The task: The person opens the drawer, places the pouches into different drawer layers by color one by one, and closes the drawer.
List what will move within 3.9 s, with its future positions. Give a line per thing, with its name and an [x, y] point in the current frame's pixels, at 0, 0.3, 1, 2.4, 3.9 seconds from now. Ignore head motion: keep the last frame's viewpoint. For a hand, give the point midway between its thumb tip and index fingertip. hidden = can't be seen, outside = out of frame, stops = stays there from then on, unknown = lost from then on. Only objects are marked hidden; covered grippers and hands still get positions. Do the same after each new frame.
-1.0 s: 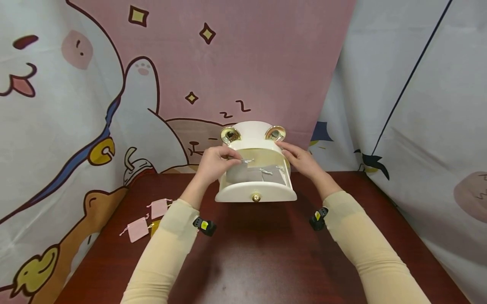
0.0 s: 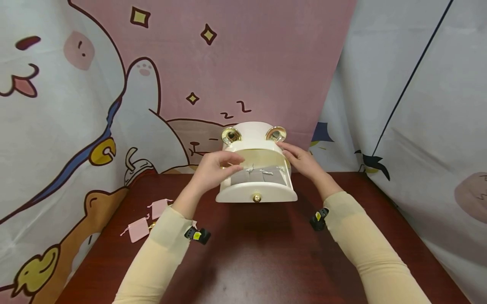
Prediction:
cream arched drawer with gold knob: [256, 186] [256, 186] [256, 186] [255, 183] [255, 160]
left hand: [248, 164] [248, 171] [255, 196] [263, 196] [262, 165]

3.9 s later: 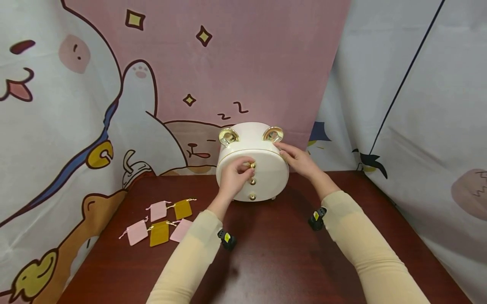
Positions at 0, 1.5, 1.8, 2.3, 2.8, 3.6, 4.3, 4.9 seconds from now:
cream rectangular drawer with gold knob: [254, 180] [254, 180] [254, 180] [254, 181] [253, 180] [253, 182] [253, 188] [254, 192]
left hand: [259, 166] [260, 182] [261, 183] [261, 183] [260, 182] [261, 187] [260, 200] [262, 209]

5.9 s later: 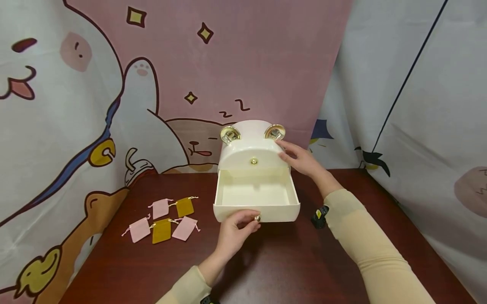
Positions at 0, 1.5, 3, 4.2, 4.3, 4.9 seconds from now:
left hand: [265, 219] [238, 220] [196, 217] [197, 222] stops

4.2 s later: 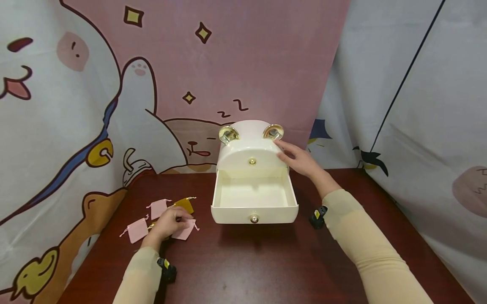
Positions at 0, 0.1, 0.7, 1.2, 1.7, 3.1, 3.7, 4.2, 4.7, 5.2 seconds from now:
pink drawstring pouch: [184, 230] [184, 230] [185, 230] [187, 217] [190, 202] [251, 189] [265, 189] [265, 198] stops
left hand: [195, 223] [195, 223] [195, 222] [192, 208] [195, 189] [260, 176] [274, 175] [270, 171] [251, 168] [226, 170]

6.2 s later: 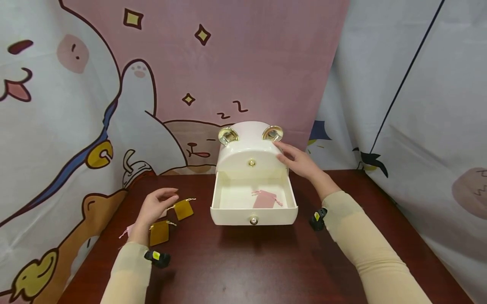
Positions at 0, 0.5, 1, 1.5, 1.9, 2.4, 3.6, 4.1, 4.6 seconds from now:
pink drawstring pouch: [131, 231] [131, 231] [131, 231] [131, 231] [138, 232] [139, 232] [140, 226] [148, 217] [161, 210]
left hand: [182, 194] [158, 202] [146, 214] [143, 221] [144, 224] [143, 225] [141, 216] [150, 206] [165, 198]

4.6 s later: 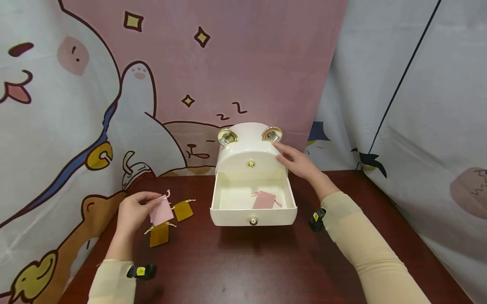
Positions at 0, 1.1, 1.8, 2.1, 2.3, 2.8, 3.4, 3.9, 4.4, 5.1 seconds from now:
pink drawstring pouch: [161, 211] [208, 191] [234, 189] [239, 201] stops
left hand: [165, 199] [217, 179] [244, 176] [247, 177] [245, 177] [229, 182] [205, 186] [182, 193] [168, 195] [165, 200]

